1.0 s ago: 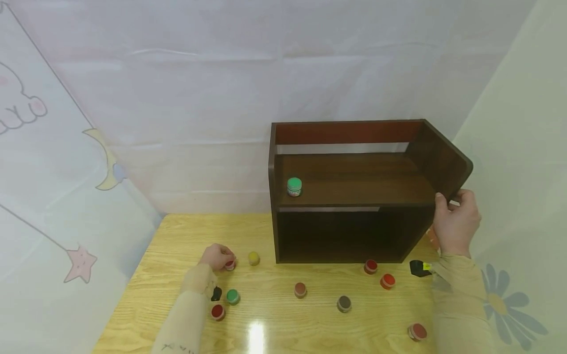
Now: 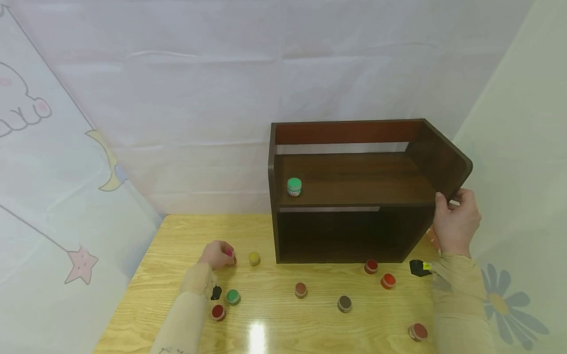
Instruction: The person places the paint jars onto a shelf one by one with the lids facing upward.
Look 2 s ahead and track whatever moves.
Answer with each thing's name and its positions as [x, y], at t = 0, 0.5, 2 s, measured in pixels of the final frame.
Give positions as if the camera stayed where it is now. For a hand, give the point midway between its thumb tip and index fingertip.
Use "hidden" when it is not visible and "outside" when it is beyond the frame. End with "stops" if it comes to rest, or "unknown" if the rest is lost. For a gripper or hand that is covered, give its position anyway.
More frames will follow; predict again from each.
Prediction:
magenta lid paint jar: [230, 256] [232, 248] [239, 206]
left hand: [237, 258] [240, 249] [251, 204]

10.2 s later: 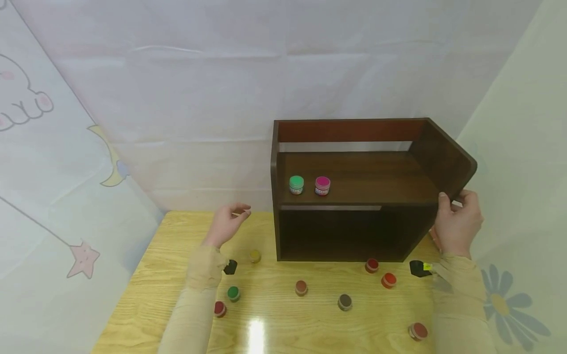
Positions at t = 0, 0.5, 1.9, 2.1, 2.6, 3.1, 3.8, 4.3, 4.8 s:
left hand: [255, 211] [257, 226] [265, 258] [264, 259] [261, 264] [259, 263] [257, 261] [260, 262] [263, 257]

